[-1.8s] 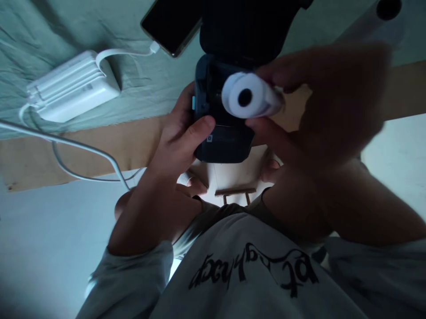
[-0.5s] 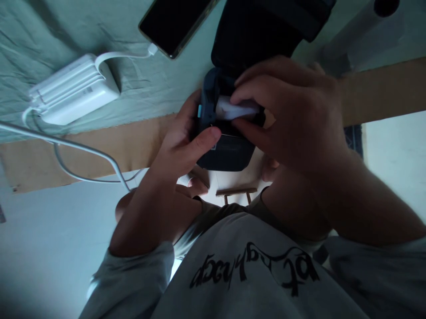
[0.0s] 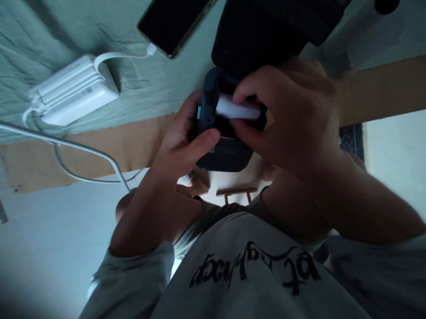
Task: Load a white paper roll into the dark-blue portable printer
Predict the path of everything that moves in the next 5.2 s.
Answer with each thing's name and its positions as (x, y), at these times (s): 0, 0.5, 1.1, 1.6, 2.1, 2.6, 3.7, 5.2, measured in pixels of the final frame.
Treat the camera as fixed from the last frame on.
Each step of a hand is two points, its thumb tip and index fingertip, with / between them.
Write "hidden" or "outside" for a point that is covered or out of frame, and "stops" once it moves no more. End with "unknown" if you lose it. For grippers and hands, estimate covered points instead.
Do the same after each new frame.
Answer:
dark-blue portable printer: (230, 120) (229, 120) (227, 118) (224, 117) (227, 119) (223, 114) (222, 112) (216, 114)
thick white paper roll: (238, 108) (229, 111) (228, 120) (232, 125) (226, 151) (222, 149) (224, 131) (330, 38)
left hand: (213, 138)/(222, 102) (215, 135)/(221, 102) (217, 151)/(204, 73) (221, 156)/(203, 71) (203, 111)/(220, 105) (178, 93)/(212, 73) (193, 100)/(213, 104) (188, 97)/(207, 97)
right hand: (239, 113)/(239, 100) (242, 112)/(236, 99) (226, 164)/(232, 146) unknown

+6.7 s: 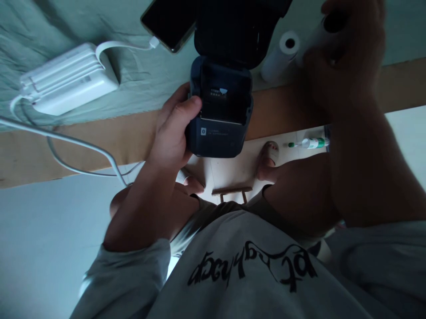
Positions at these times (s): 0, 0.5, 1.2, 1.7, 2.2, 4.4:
thin white paper roll with wide core: (323, 35) (262, 66) (229, 89) (222, 109) (224, 115) (233, 105)
left hand: (191, 92)/(211, 88) (200, 105)/(211, 90) (198, 109)/(214, 90) (213, 136)/(203, 68) (213, 144)/(199, 70) (200, 88)/(224, 83)
right hand: (312, 67)/(318, 15) (294, 63)/(306, 44) (232, 103)/(238, 87) (252, 115)/(246, 102) (255, 104)/(244, 67) (245, 94)/(243, 88)

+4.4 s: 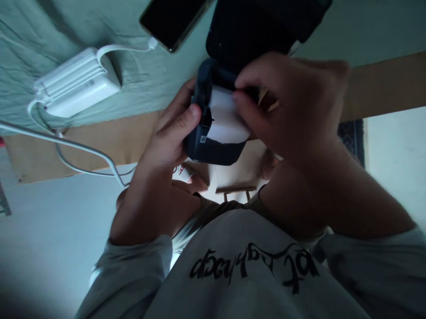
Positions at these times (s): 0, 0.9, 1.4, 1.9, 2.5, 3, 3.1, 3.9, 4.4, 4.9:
dark-blue portable printer: (222, 112) (216, 110) stops
thick white paper roll: (295, 47) (295, 47) (295, 47) (290, 56) (309, 43) (237, 87) (235, 88) (220, 120) (216, 137) (215, 136)
thin white paper roll with wide core: (228, 106) (399, 10) (348, 31) stops
left hand: (191, 90)/(219, 82) (193, 89)/(214, 93) (192, 88)/(213, 88) (190, 91)/(210, 91) (191, 88)/(209, 91) (201, 103)/(214, 82) (198, 98)/(215, 81) (210, 122)/(212, 90) (203, 98)/(216, 93) (193, 86)/(210, 100)
right hand: (241, 94)/(240, 87) (356, 42)/(365, 11) (317, 69)/outside (291, 78)/(283, 22) (287, 92)/(325, 10) (231, 102)/(246, 74) (238, 99)/(242, 92) unknown

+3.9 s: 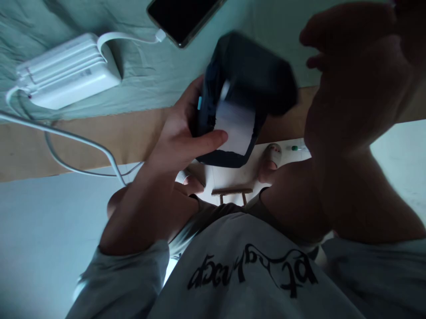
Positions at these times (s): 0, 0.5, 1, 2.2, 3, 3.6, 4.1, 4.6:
dark-blue portable printer: (233, 108) (234, 111) (230, 111) (231, 109) (235, 108) (236, 116) (242, 121) (238, 117)
thick white paper roll: (236, 122) (230, 140) (227, 138) (226, 137) (230, 136) (245, 114) (241, 119) (357, 51)
left hand: (226, 124)/(228, 90) (223, 98)/(232, 93) (213, 85)/(226, 101) (195, 79)/(217, 95) (197, 87)/(219, 88) (213, 95)/(233, 105) (222, 96)/(238, 109) (213, 84)/(234, 103)

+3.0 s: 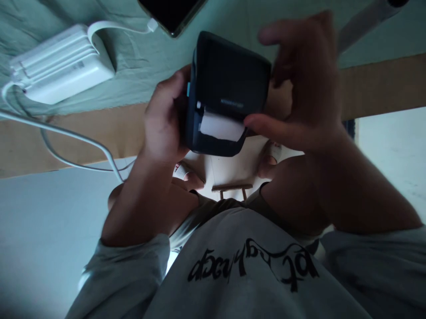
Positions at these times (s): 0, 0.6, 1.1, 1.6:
dark-blue portable printer: (226, 96) (229, 106) (234, 109) (229, 104)
thick white paper roll: (222, 125) (236, 102) (235, 109) (351, 32)
left hand: (187, 75)/(209, 75) (203, 82)/(225, 93) (211, 82)/(231, 98) (201, 69)/(225, 91)
right hand: (249, 125)/(259, 47) (256, 90)/(253, 74) (244, 116)/(237, 95) (350, 28)/outside

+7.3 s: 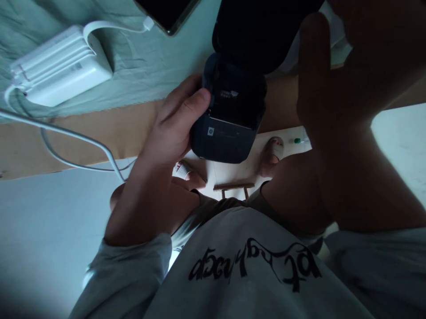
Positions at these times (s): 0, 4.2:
left hand: (211, 79)/(225, 98) (215, 148)/(204, 54)
right hand: (316, 13)/outside (254, 106)/(255, 49)

